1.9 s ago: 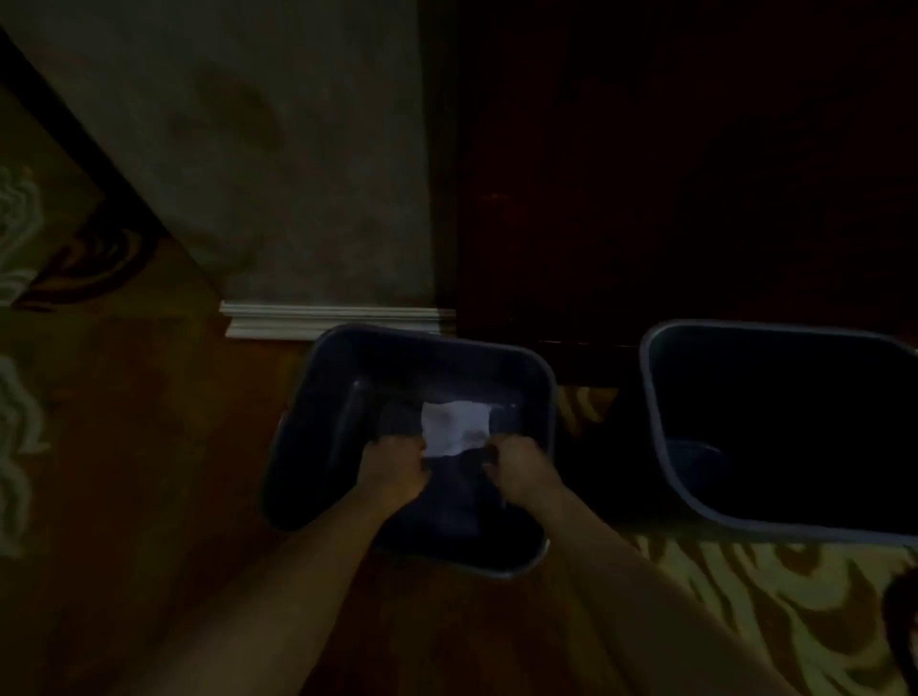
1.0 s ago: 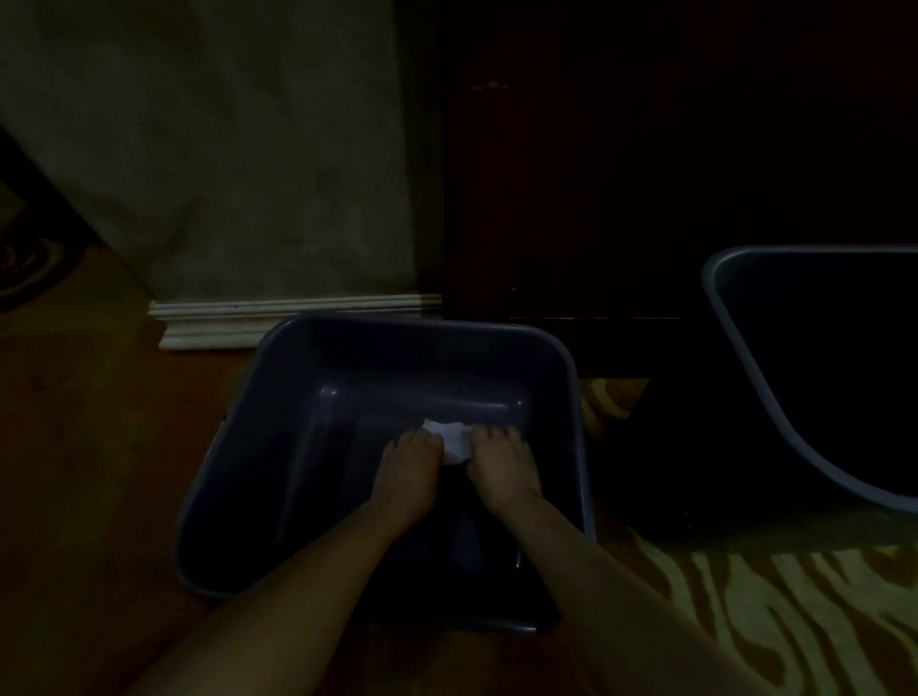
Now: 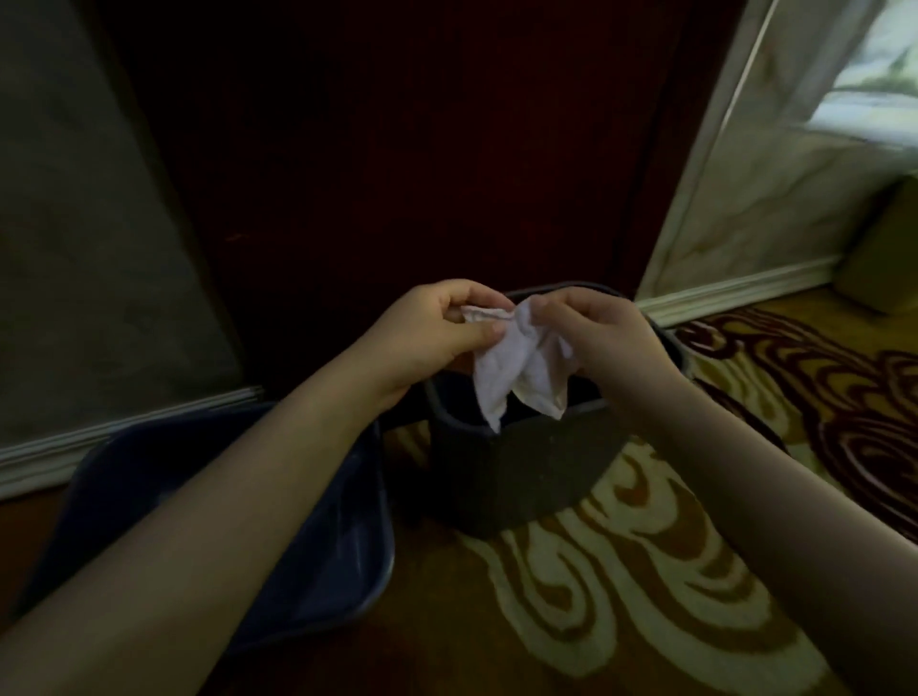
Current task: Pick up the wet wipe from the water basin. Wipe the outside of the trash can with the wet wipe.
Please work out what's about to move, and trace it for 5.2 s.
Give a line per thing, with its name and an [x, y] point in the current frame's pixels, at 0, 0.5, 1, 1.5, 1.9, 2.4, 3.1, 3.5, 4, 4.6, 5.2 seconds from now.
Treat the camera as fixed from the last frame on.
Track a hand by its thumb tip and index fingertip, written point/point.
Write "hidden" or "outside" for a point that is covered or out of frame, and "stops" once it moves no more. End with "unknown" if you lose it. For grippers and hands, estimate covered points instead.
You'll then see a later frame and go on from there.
white wet wipe: [519, 362] [703, 456] [594, 364] [607, 435] [690, 470] [514, 390] [600, 428] [573, 515] [580, 523] [691, 557] [682, 432]
gray plastic trash can: [538, 423] [528, 406] [598, 414] [589, 492] [560, 499] [567, 504] [573, 506] [573, 504] [573, 503] [558, 501] [564, 475]
left hand: [507, 320]/[517, 303] [583, 411]/[577, 420] [572, 355]/[591, 361] [528, 416]/[539, 426] [480, 399]/[499, 435] [469, 394]/[491, 420] [464, 386]/[486, 416] [483, 424]/[497, 414] [485, 423]/[494, 410] [489, 413]/[496, 413] [492, 351]/[496, 362]
right hand: [532, 296]/[515, 316] [741, 422]/[708, 422] [579, 387]/[581, 330] [588, 457]/[595, 414] [683, 489]/[686, 456] [512, 403]/[512, 372] [610, 434]/[596, 429] [555, 556]/[556, 500] [564, 557]/[568, 502] [663, 584]/[673, 540] [686, 437]/[683, 417]

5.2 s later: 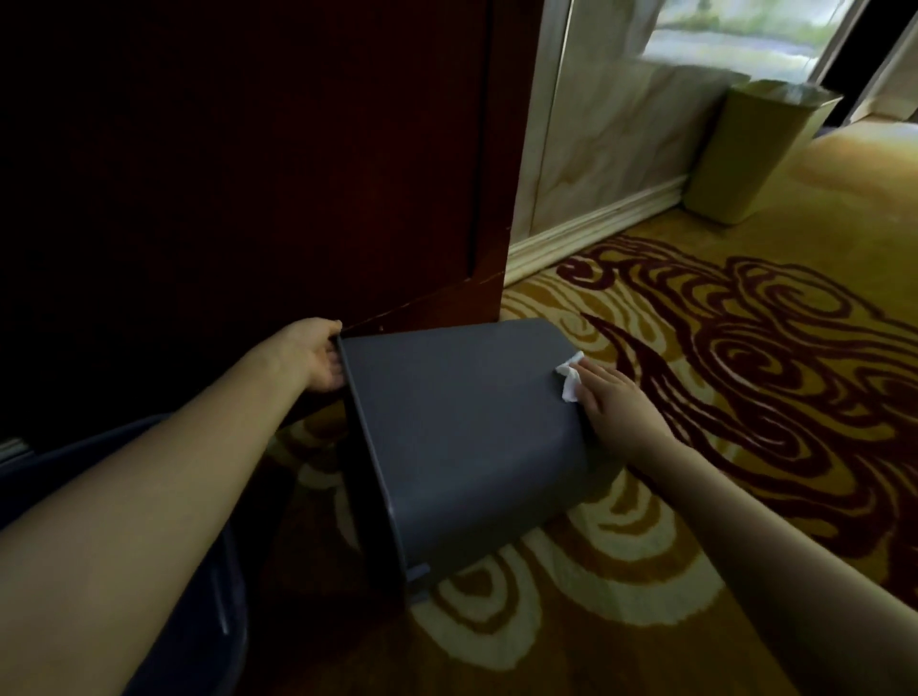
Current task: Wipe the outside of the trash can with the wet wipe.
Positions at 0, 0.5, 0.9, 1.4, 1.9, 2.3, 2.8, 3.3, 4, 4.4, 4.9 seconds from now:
white wet wipe: [572, 376] [601, 376] [567, 358] [345, 418] [560, 381] [345, 377] [547, 340] [482, 329] [373, 309] [467, 332] [595, 324]
gray plastic trash can: [466, 445] [484, 436] [457, 405] [466, 440] [459, 450] [470, 449] [461, 448] [462, 445] [468, 442] [464, 454] [477, 475]
left hand: [350, 325]/[360, 337] [363, 308]/[377, 314] [325, 313]/[356, 310] [259, 336]/[332, 366] [327, 347]/[349, 351] [308, 329]/[355, 346] [311, 325]/[346, 336] [307, 310]/[333, 323] [310, 314]/[325, 321] [324, 308]/[339, 333] [352, 353]/[340, 340]
right hand: [577, 380]/[572, 359] [618, 372]/[605, 359] [588, 332]/[572, 327] [328, 456]/[320, 386] [577, 405]/[563, 358] [370, 387]/[350, 344] [564, 342]/[548, 328] [483, 321]/[468, 306] [377, 303]/[368, 281] [478, 333]/[462, 323] [597, 314]/[591, 318]

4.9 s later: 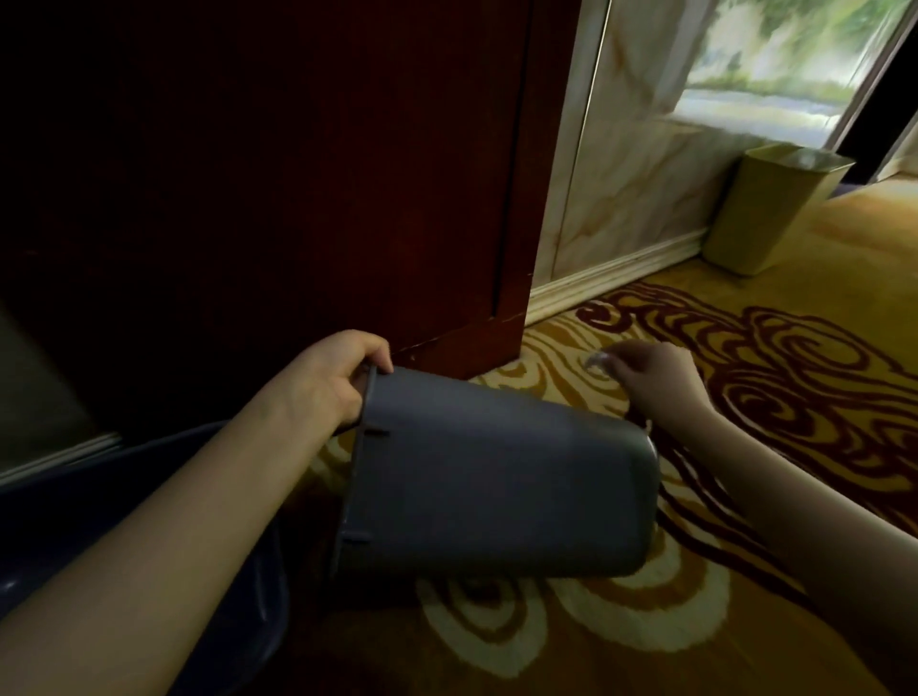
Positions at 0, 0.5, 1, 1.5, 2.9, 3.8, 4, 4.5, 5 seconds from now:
white wet wipe: [598, 362] [397, 413] [516, 459] [458, 403] [561, 385] [435, 372] [398, 397] [581, 403] [415, 388]
gray plastic trash can: [491, 481] [487, 464] [477, 486] [476, 486] [470, 480] [462, 442] [462, 453] [462, 463] [468, 472]
left hand: [394, 374]/[386, 363] [382, 475]/[396, 414] [384, 418]/[398, 431] [374, 413]/[387, 419] [386, 348]/[393, 364] [341, 405]/[367, 391] [347, 373]/[378, 386] [350, 365]/[369, 375] [339, 388]/[369, 399]
right hand: [600, 352]/[595, 356] [414, 423]/[400, 404] [522, 473]/[517, 457] [460, 410]/[462, 407] [571, 384]/[557, 383] [442, 392]/[430, 359] [393, 435]/[381, 398] [588, 413]/[578, 389] [418, 407]/[403, 389]

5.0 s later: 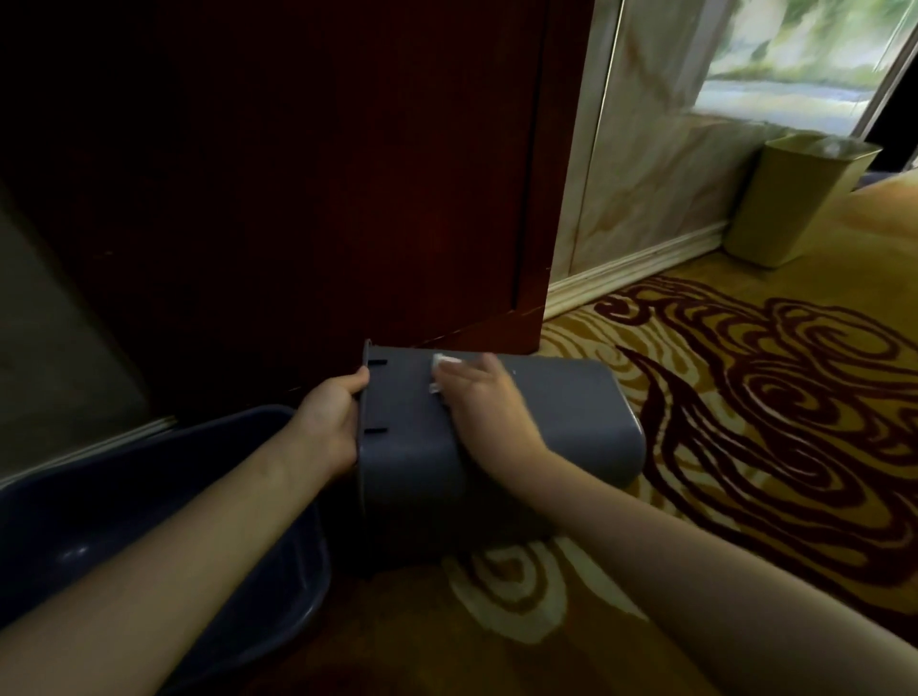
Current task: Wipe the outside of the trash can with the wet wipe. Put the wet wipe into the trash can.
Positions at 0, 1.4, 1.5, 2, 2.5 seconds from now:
white wet wipe: [442, 369] [633, 357] [617, 333] [559, 283] [483, 406]
gray plastic trash can: [491, 452] [490, 436] [481, 439] [476, 412] [434, 428]
left hand: [373, 370]/[399, 381] [397, 353]/[406, 347] [416, 331]/[433, 326] [401, 355]/[431, 357] [297, 466]/[352, 462]
right hand: [445, 386]/[431, 370] [645, 359]/[630, 349] [626, 324]/[615, 319] [573, 271]/[558, 260] [474, 401]/[473, 401]

